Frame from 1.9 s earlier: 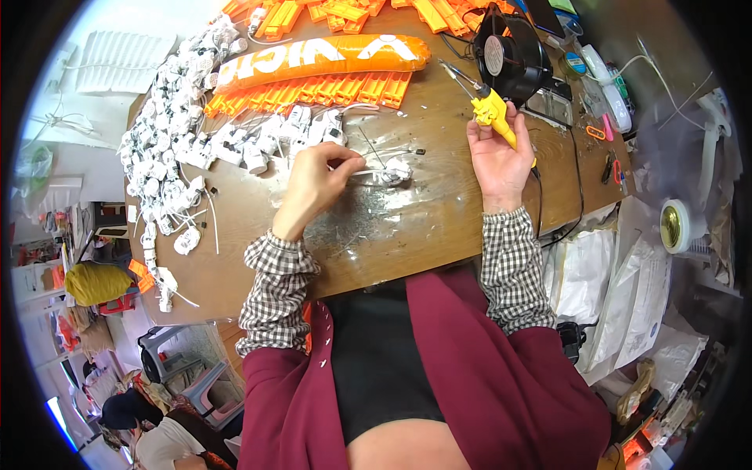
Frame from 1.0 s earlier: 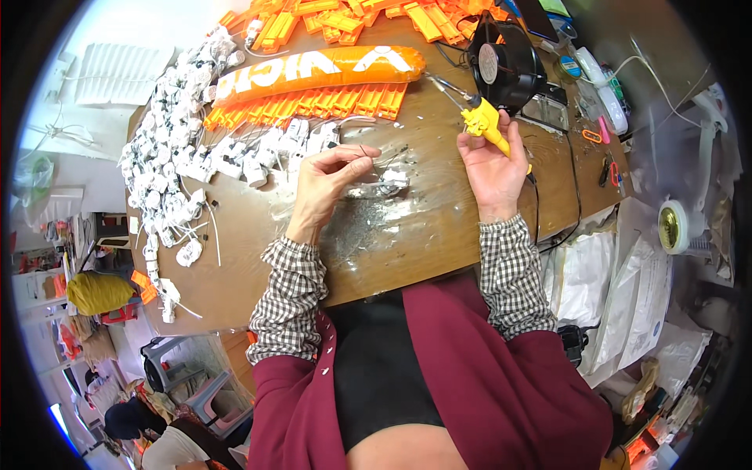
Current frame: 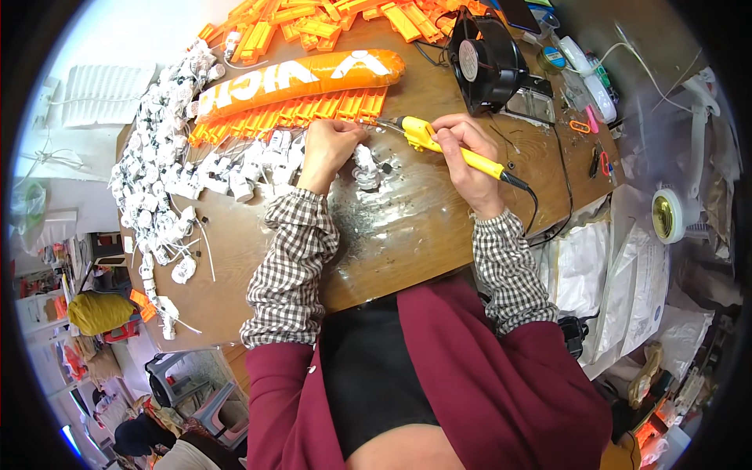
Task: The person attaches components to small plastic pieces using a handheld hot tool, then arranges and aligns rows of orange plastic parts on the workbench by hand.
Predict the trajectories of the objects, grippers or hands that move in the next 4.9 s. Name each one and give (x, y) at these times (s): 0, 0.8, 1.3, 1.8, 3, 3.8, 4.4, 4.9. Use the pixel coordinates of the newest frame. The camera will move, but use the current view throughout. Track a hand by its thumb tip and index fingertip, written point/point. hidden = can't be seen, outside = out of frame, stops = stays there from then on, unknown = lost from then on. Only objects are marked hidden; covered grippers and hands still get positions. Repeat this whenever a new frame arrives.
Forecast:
yellow soldering iron: (452, 147) (461, 141) (453, 138) (460, 137) (450, 148) (469, 137) (464, 139) (450, 145)
right hand: (439, 132)/(443, 143) (453, 126)/(450, 134) (448, 122)/(439, 114) (454, 120)/(445, 124) (438, 133)/(443, 146) (472, 121)/(456, 113) (465, 120)/(447, 113) (439, 131)/(441, 141)

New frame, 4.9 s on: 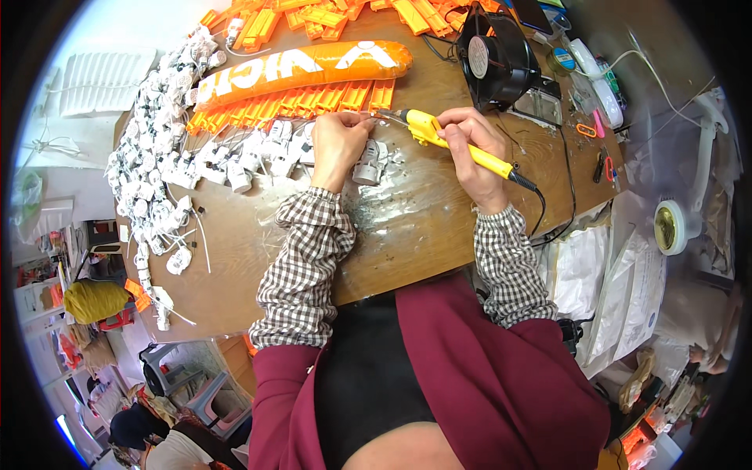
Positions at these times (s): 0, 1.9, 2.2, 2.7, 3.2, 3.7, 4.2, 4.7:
yellow soldering iron: (456, 142) (550, 156) stops
long orange and blue printed weight bag: (301, 67) (301, 67) (301, 67) (288, 70) (276, 69) (281, 49) stops
white wired socket: (370, 166) (374, 167) (375, 168) (376, 168) (376, 168) (376, 168) (376, 168) (360, 142)
left hand: (370, 121)/(362, 121) (370, 127)/(365, 135) (373, 129)/(367, 138) (369, 130)/(371, 131) (207, 116)/(196, 113) (237, 135)/(215, 134) (242, 123)/(232, 129) (242, 116)/(236, 117)
right hand: (446, 127)/(448, 138) (540, 147)/(522, 132) (400, 87)/(408, 76) (386, 93)/(397, 68) (384, 71)/(396, 53) (370, 74)/(414, 72) (348, 87)/(367, 83) (306, 77)/(325, 72)

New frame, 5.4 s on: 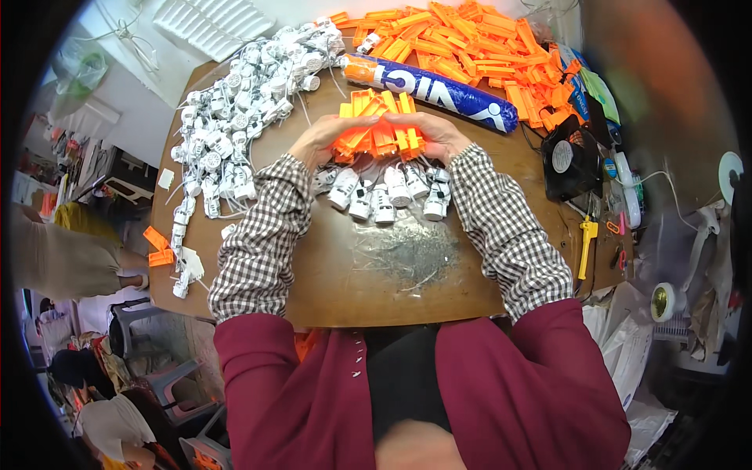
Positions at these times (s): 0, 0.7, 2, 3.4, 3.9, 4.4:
long orange and blue printed weight bag: (430, 89) (430, 89) (430, 89) (430, 89) (435, 103) (424, 169)
bunch of orange holders wired to white sockets: (377, 129) (282, 250) (313, 330) hidden hidden hidden
left hand: (373, 119)/(372, 122) (202, 210)/(210, 169) (277, 293)/(275, 291) (280, 121)/(261, 140) (446, 131)/(433, 87) (413, 191)/(429, 154)
right hand: (389, 114)/(377, 113) (295, 186)/(230, 190) (308, 320)/(301, 298) (482, 64)/(494, 65) (452, 80)/(471, 54) (449, 139)/(446, 101)

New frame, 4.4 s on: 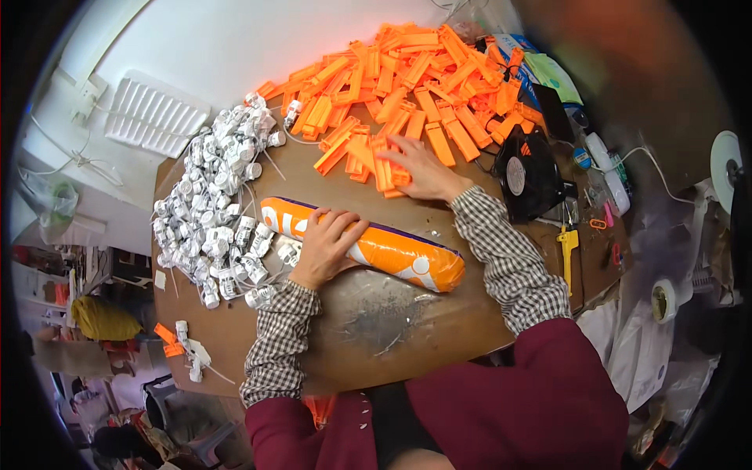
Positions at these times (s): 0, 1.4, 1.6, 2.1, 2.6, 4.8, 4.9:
long orange and blue printed weight bag: (362, 242) (348, 163) (360, 167) (367, 169) stops
orange plastic battery holder: hidden (388, 223) (388, 223) (388, 223) (388, 223) (371, 234) (365, 223)
orange plastic battery holder: hidden (393, 245) (393, 245) (393, 245) (415, 247) (380, 249) (373, 241)
orange plastic battery holder: hidden (474, 218) (459, 221) (459, 226) (380, 240) stops
orange plastic battery holder: hidden (335, 242) (335, 242) (343, 240) (332, 232) (325, 254) (318, 256)
orange plastic battery holder: hidden (342, 275) (342, 275) (342, 275) (346, 278) (338, 263) (333, 262)
left hand: (365, 257)/(367, 220) (374, 175)/(352, 154) (395, 179)/(372, 156) (338, 231)/(332, 220) (352, 286)/(341, 269) (331, 272)/(325, 264) (326, 272)/(318, 266)
right hand: (394, 188)/(379, 151) (456, 177)/(459, 170) (456, 221)/(466, 208) (462, 207)/(471, 190) (435, 213)/(431, 195) (390, 240)/(387, 232) (382, 226)/(374, 214)

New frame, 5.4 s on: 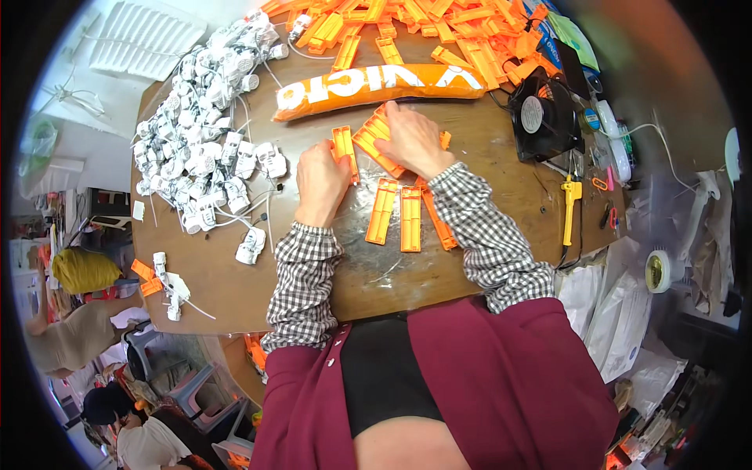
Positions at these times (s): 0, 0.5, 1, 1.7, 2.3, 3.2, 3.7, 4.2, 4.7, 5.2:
orange plastic battery holder: (385, 117) (409, 138) stops
orange plastic battery holder: (380, 132) (392, 145) stops
orange plastic battery holder: (444, 140) (444, 140) (453, 149) (459, 162) (433, 134) stops
orange plastic battery holder: (382, 211) (382, 211) (382, 212) (419, 266) (288, 176) (313, 160) (313, 160) (313, 160) (307, 161) (306, 159)
orange plastic battery holder: (410, 219) (410, 219) (410, 219) (434, 255) (309, 181) (326, 157) stops
orange plastic battery holder: (438, 220) (438, 220) (438, 220) (438, 220) (438, 220) (450, 220) (437, 218) (484, 127) (464, 132) (464, 132)
orange plastic battery holder: (460, 199) (460, 199) (460, 199) (460, 199) (460, 199) (486, 168) (448, 131) stops
left hand: (344, 157)/(332, 148) (332, 159)/(326, 150) (385, 223)/(379, 219) (416, 258)/(417, 249) (303, 174)/(287, 176) (458, 270)/(472, 242) (430, 263)/(440, 247) (348, 178)/(336, 157) (313, 174)/(297, 144) (344, 194)/(338, 160)
right hand: (381, 141)/(394, 117) (439, 109)/(440, 105) (466, 154)/(466, 149) (469, 152)/(468, 144) (446, 130)/(453, 123) (479, 163)/(498, 143) (451, 140)/(464, 140) (474, 129)/(480, 117) (455, 142)/(472, 116) (382, 193)/(372, 154)

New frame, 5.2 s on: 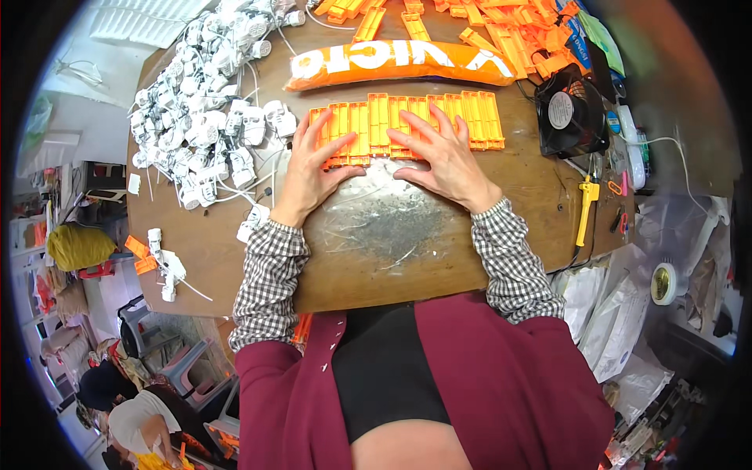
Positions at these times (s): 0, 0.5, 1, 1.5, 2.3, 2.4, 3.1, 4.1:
orange plastic battery holder: (436, 117) (437, 120) (435, 113) (436, 112) (454, 123) (454, 123) (457, 115) (454, 115)
orange plastic battery holder: (417, 121) (418, 125) (416, 121) (416, 121) (441, 125) stops
orange plastic battery holder: (398, 123) (398, 127) (398, 120) (397, 120) (418, 127) stops
orange plastic battery holder: (454, 119) (454, 119) (454, 119) (454, 119) (454, 119) (454, 119) (473, 117) (471, 120)
orange plastic battery holder: (358, 133) (359, 130) (359, 129) (358, 131) (381, 127) (380, 129) (383, 129) hidden
orange plastic battery holder: (378, 125) (379, 129) (378, 127) (377, 127) (400, 127) (399, 128) (402, 129) hidden
orange plastic battery holder: (340, 133) (339, 131) (340, 125) (339, 124) (343, 117) stops
left hand: (357, 173)/(353, 137) (359, 172)/(354, 134) (381, 172)/(389, 124) (380, 170)/(389, 123) (395, 154)/(403, 124) (396, 154)/(404, 124) (403, 138)/(414, 124) (408, 131)/(423, 114)
right hand: (399, 175)/(392, 133) (392, 174)/(379, 146) (397, 165)/(389, 144) (398, 166)/(387, 141) (480, 135)/(475, 120) (480, 136)/(475, 120) (449, 158)/(451, 158) (403, 166)/(406, 163)

